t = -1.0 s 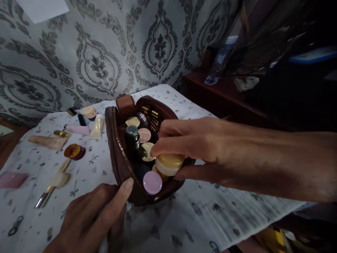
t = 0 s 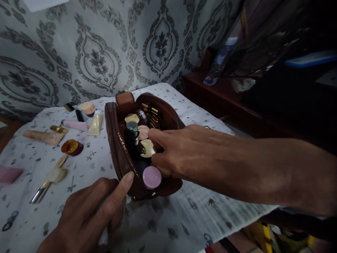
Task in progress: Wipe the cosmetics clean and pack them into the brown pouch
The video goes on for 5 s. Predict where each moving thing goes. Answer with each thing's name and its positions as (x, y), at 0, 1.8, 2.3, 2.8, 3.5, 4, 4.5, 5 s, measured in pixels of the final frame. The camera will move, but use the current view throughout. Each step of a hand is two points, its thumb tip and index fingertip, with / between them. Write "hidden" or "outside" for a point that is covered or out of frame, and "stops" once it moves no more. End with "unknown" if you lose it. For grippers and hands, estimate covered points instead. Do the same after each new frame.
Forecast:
cream jar with yellow lid: (164, 171) hidden (163, 163) (163, 163) hidden hidden hidden hidden
black tube with silver cap: (79, 115) (79, 115) (79, 115) (79, 115) (73, 115) (67, 114) (78, 179) (75, 208)
white wipe: hidden hidden (105, 215) (72, 173) (64, 148) (61, 136) (50, 226) (55, 210)

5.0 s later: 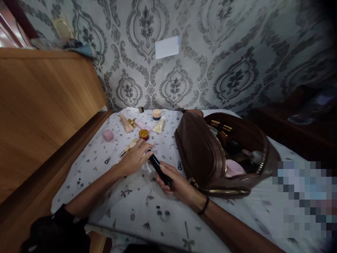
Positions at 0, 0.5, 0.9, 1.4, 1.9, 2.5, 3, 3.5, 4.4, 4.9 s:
black tube with silver cap: (159, 169) (145, 174) (147, 164) (154, 170) (157, 165) (156, 163) (157, 162) (157, 162) (153, 162) (151, 166)
white wipe: (147, 163) (122, 171) (136, 163) (140, 166) (141, 164) (136, 167) (136, 167) (133, 167) (134, 162) (134, 160)
left hand: (152, 150)/(153, 151) (141, 147)/(140, 158) (128, 136)/(145, 145) (140, 153)/(138, 158) (140, 148)/(140, 156) (140, 149)/(138, 156) (141, 150)/(139, 156) (141, 150)/(141, 152) unknown
right hand: (158, 165)/(151, 168) (149, 183)/(144, 172) (151, 174)/(153, 183) (155, 166)/(154, 181) (156, 169)/(155, 161) (158, 167)/(160, 163) (158, 166)/(160, 163) (159, 163)/(160, 164) (158, 159)/(161, 171) (155, 168)/(154, 171)

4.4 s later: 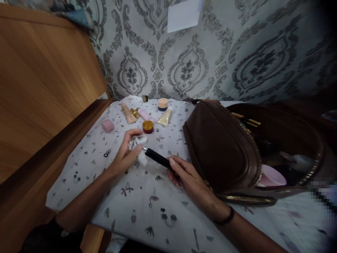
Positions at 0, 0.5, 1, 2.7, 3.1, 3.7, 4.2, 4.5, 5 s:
black tube with silver cap: (159, 160) (156, 164) (157, 153) (162, 168) (185, 159) hidden outside (302, 128) hidden
white wipe: (137, 159) (137, 156) (163, 173) hidden (196, 209) (264, 236) (248, 187) (265, 185) (262, 186)
brown leather pouch: (254, 153) (254, 153) (254, 153) (254, 153) (254, 153) (254, 153) (263, 156) (265, 150) (260, 150)
right hand: (167, 158)/(168, 170) (163, 168)/(160, 170) (164, 171)/(158, 170) (187, 204)/(189, 205) (247, 231)/(231, 220) unknown

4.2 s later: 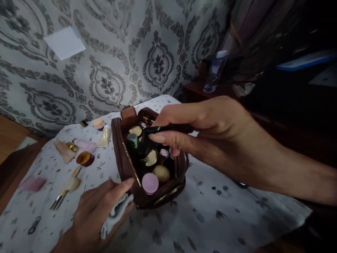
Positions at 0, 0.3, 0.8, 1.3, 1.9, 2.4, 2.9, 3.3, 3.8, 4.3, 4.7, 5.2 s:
black tube with silver cap: (149, 138) (135, 141) hidden hidden hidden hidden hidden hidden hidden hidden hidden hidden
pink tube with silver cap: (85, 145) (85, 145) (85, 145) (85, 145) (85, 145) (85, 145) (85, 145) (85, 145) (93, 145) (62, 149) (93, 231) (95, 221)
white wipe: (116, 215) (120, 209) (120, 210) (117, 216) (114, 225) (95, 203) (68, 187) (61, 155) (62, 164) (63, 176) (68, 244) (60, 221)
left hand: (123, 202)/(132, 178) (122, 204)/(132, 177) (117, 203)/(129, 177) (122, 204)/(127, 177) (119, 211)/(128, 186) (102, 199)/(101, 192) (72, 181)/(77, 177) (62, 157)/(65, 146) (89, 148)/(89, 142) (64, 164)/(62, 158) (74, 223)/(80, 214) (61, 224)/(66, 212)
right hand: (148, 134)/(157, 149) (140, 144)/(143, 154) (138, 146)/(129, 142) (138, 143)/(129, 139) (137, 146)/(133, 142) (106, 223)/(129, 236) (77, 240)/(89, 243) (70, 228)/(91, 226) (72, 229)/(91, 226) (86, 215)/(86, 195) (78, 231)/(77, 213) (96, 252)/(107, 220)

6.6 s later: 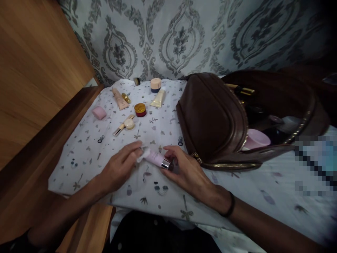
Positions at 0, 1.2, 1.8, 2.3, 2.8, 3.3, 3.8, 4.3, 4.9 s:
pink tube with silver cap: (156, 158) (154, 158) (149, 160) (146, 161) (126, 160) (145, 164) (161, 167) (142, 167) (135, 140)
white wipe: (142, 153) (138, 152) (127, 152) (118, 155) (163, 168) (121, 165) (158, 169) (117, 164) (118, 124)
left hand: (134, 158)/(143, 152) (132, 156)/(141, 152) (121, 154)/(131, 151) (116, 157)/(123, 153) (152, 170)/(159, 167) (112, 168)/(124, 158) (162, 176)/(160, 166) (123, 160)/(118, 163) (122, 118)/(130, 124)
right hand: (165, 167)/(162, 150) (163, 166)/(164, 163) (163, 166)/(161, 161) (161, 169)/(160, 161) (166, 169)/(164, 167) (160, 170)/(160, 163) (165, 172)/(161, 164) (162, 170)/(156, 159) (150, 158)/(153, 160)

